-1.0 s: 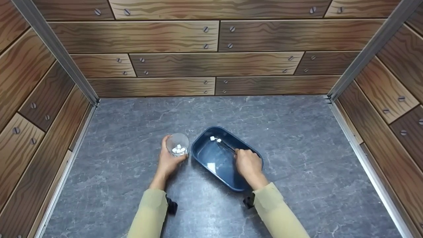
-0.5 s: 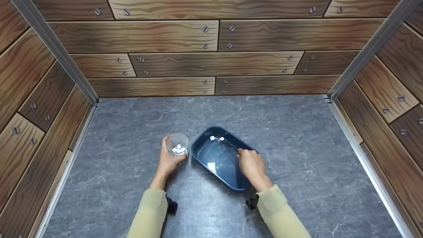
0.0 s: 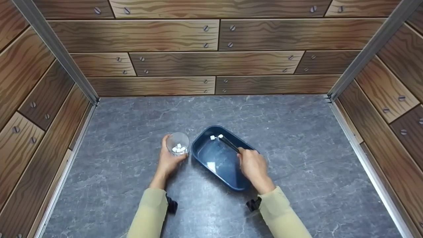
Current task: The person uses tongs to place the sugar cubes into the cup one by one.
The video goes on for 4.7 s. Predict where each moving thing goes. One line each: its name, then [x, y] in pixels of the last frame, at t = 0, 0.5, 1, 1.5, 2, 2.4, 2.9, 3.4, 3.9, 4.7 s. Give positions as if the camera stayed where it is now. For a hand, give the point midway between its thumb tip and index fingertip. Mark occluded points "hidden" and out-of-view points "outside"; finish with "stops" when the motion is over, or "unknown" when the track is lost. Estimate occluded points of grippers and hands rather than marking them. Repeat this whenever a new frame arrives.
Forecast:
black tongs: [232, 145] [219, 142] [202, 145] [198, 145] [214, 143] [222, 145] stops
white sugar cube: [221, 136] [206, 132] [187, 135] hidden hidden hidden hidden hidden hidden hidden
right hand: [243, 153] [231, 152] [215, 155] [211, 154] [225, 151] [234, 151] stops

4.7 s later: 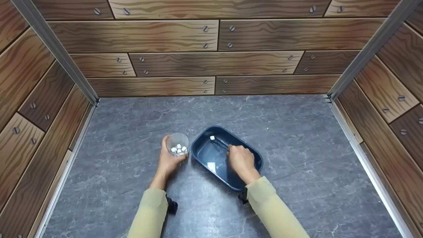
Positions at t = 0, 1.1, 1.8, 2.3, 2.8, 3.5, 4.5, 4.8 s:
black tongs: [223, 145] [225, 143] [228, 140] [216, 142] [200, 149] [197, 148] [227, 139] [245, 138]
white sugar cube: [212, 138] [213, 135] [215, 130] [202, 132] [185, 140] hidden hidden hidden
right hand: [234, 153] [237, 152] [239, 150] [229, 152] [216, 158] [211, 157] [240, 149] [256, 148]

